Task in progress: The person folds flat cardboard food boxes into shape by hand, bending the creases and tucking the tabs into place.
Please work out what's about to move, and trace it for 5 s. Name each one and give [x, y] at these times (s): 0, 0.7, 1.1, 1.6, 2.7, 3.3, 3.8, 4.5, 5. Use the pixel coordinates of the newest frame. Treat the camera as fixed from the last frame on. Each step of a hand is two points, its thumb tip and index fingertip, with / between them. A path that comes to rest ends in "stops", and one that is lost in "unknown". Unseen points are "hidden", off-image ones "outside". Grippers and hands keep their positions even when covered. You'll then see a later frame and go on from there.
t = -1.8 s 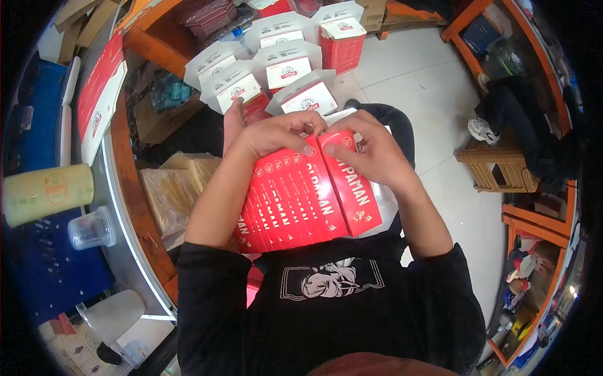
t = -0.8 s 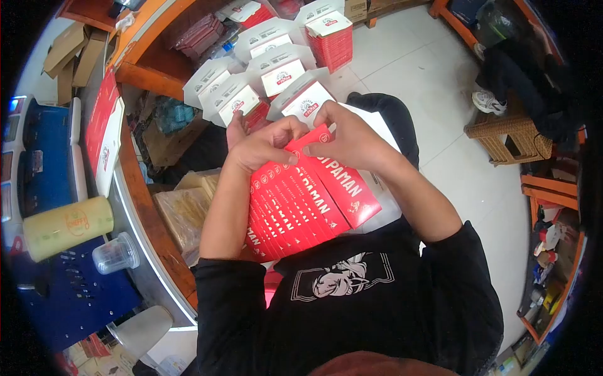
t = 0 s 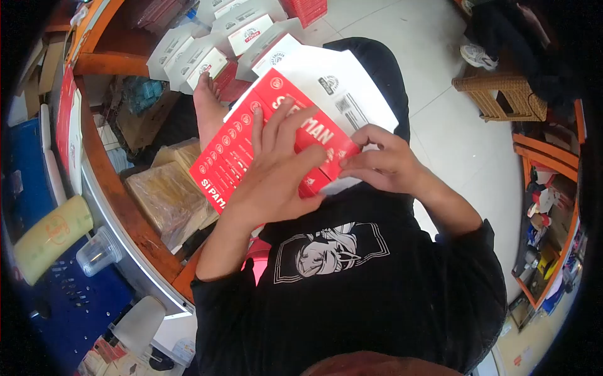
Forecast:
stack of nested red food boxes: [236, 160] [230, 163] [230, 165] [228, 165] [262, 198] [259, 191] [265, 197] [296, 168] [267, 184]
red and white cardboard food box: [311, 124] [296, 125] [288, 123] [287, 127] [332, 151] [318, 145] [322, 152] [344, 121] [343, 117]
left hand: [316, 191]/[317, 165] [312, 176]/[301, 167] [309, 173]/[300, 168] [308, 174]/[298, 168] [301, 120]/[284, 110] [274, 106]/[261, 114] [273, 105]/[263, 123] [281, 122]/[262, 123] [189, 102]/[166, 90]
right hand: [349, 178]/[346, 166] [328, 178]/[322, 164] [327, 170]/[315, 165] [329, 176]/[319, 164] [312, 94]/[294, 91] [329, 195]/[320, 184] [334, 198]/[322, 190] [381, 162]/[367, 163] [426, 113]/[386, 105]

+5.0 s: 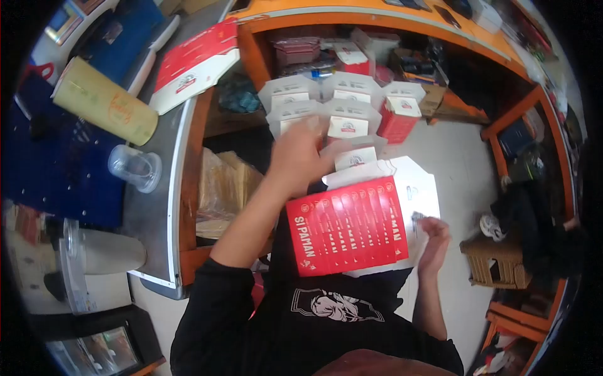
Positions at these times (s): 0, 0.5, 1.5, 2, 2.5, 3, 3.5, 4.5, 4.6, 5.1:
stack of nested red food boxes: [346, 227] [347, 229] [339, 238] stops
red and white cardboard food box: [196, 66] [199, 57] [463, 116] [481, 128] [474, 145] [475, 116] [477, 148] [447, 162] [416, 163] [389, 187]
left hand: [341, 148]/[329, 128] [219, 72]/[210, 76] [348, 64]/[373, 39] [473, 126]/[443, 115] [437, 151]/[410, 102] [434, 133]/[444, 133] [440, 195]/[441, 194] [418, 236]/[430, 225] [415, 242]/[428, 223] [392, 262]/[403, 235]
right hand: [446, 233]/[424, 223] [417, 203]/[405, 207] [490, 217]/[503, 202] [522, 170]/[537, 166] [511, 172]/[512, 155] [469, 178]/[477, 162] [473, 188]/[486, 169] [449, 223]/[458, 211] [436, 229]/[437, 225] [412, 264]/[413, 249]

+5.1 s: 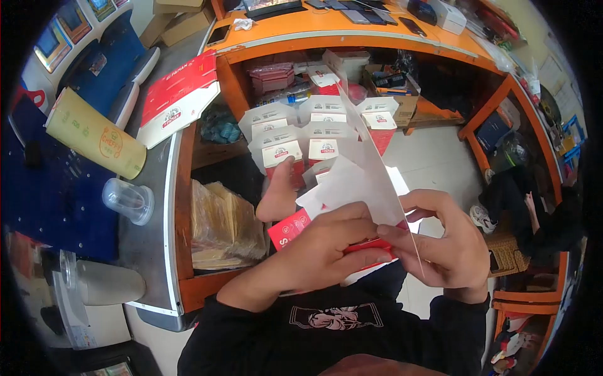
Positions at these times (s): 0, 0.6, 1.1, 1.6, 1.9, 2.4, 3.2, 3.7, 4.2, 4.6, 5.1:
red and white cardboard food box: [369, 193] [374, 199] [344, 137] [337, 140] [340, 141] [377, 187] [388, 149] [378, 164] [368, 184] [352, 170] [343, 175]
left hand: [383, 258]/[389, 233] [379, 216]/[385, 187] [327, 105]/[333, 97] [359, 137]/[364, 149] [361, 158]/[356, 148] [378, 183]/[391, 156] [389, 234]/[401, 199] [370, 200]/[383, 189] [367, 199]/[373, 200] [368, 198]/[371, 197] [361, 205]/[359, 198]
right hand: [402, 257]/[400, 242] [393, 225]/[405, 188] [361, 214]/[368, 200] [380, 184]/[389, 183] [371, 198]/[380, 182] [377, 227]/[413, 134] [440, 139]/[417, 137] [423, 191]/[426, 182] [401, 207]/[407, 184] [402, 194]/[405, 177] [397, 188]/[394, 177]

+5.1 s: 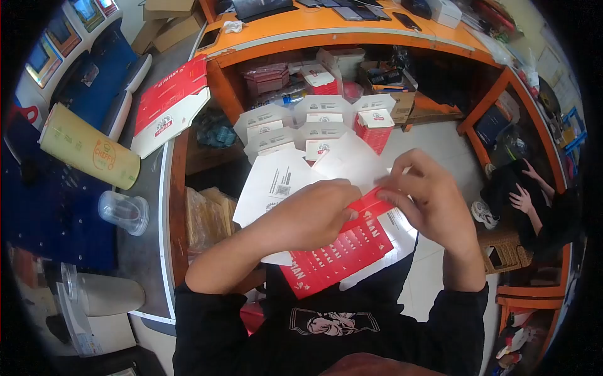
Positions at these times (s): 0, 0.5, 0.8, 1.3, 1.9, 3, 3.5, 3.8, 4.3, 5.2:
red and white cardboard food box: [334, 183] [345, 133] [355, 137] [356, 154] [348, 133] [374, 227] [369, 232] [359, 233] [398, 147] [365, 158]
left hand: [354, 213]/[353, 205] [340, 128]/[351, 128] [353, 128]/[366, 113] [338, 101]/[357, 92] [374, 180]/[378, 149] [366, 286]/[375, 272] [343, 300]/[375, 249] [336, 272]/[372, 204] [357, 200]/[368, 185] [317, 145]/[321, 137]
right hand: [391, 196]/[388, 184] [373, 192]/[384, 157] [358, 196]/[380, 164] [379, 221]/[379, 215] [374, 204]/[389, 189] [382, 258]/[397, 211] [394, 242]/[408, 184] [393, 255]/[405, 177] [431, 182]/[400, 166] [435, 185]/[404, 170]

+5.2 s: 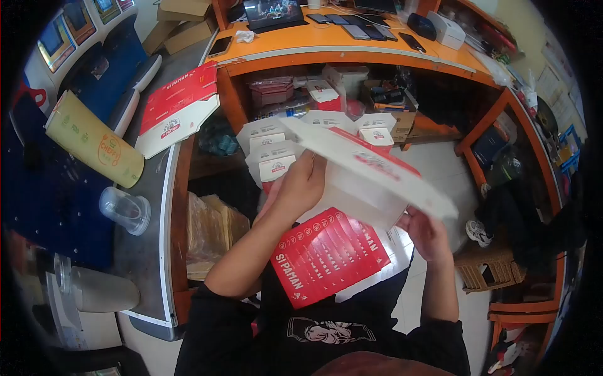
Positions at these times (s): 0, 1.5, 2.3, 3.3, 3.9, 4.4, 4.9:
stack of nested red food boxes: [330, 257] [330, 257] [330, 257] [339, 252] [344, 253] [346, 254] [333, 254]
red and white cardboard food box: [367, 174] [363, 182] [367, 176] [407, 210] [382, 231] [393, 238] [390, 239]
left hand: [323, 159]/[326, 152] [339, 212]/[347, 182] [320, 181]/[312, 139] [354, 194]/[361, 202] [355, 199]/[359, 198] [364, 205]/[370, 207] [365, 215]/[369, 208]
right hand: [433, 201]/[404, 187] [406, 219]/[387, 196] [395, 235]/[395, 201] [405, 255]/[401, 244] [394, 271]/[382, 260] [404, 204]/[401, 189] [382, 215]/[379, 208]

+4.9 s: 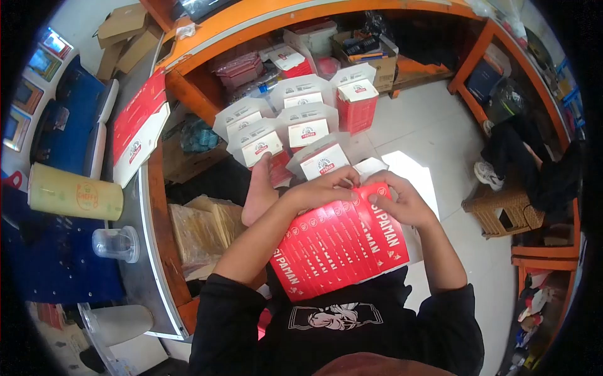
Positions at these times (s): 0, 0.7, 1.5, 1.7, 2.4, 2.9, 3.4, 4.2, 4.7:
stack of nested red food boxes: [325, 246] [327, 251] [328, 253] [330, 252] [331, 254] [329, 252] [331, 248] [331, 251] [336, 257]
red and white cardboard food box: [386, 221] [385, 236] [387, 241] [388, 240] [391, 243] [384, 235] [385, 226] [380, 239] [386, 242]
left hand: [353, 197]/[359, 186] [361, 203]/[370, 192] [367, 210]/[371, 199] [367, 211]/[370, 199] [369, 213]/[371, 199] [361, 210]/[358, 194] [356, 199]/[355, 197] [361, 206]/[359, 205] [363, 234]/[353, 214]
right hand: [372, 197]/[367, 187] [379, 200]/[380, 195] [377, 211]/[378, 200] [376, 205]/[376, 192] [372, 214]/[374, 207] [364, 208]/[367, 178] [391, 205]/[380, 190] [391, 253]/[368, 244] [386, 179]/[353, 196]

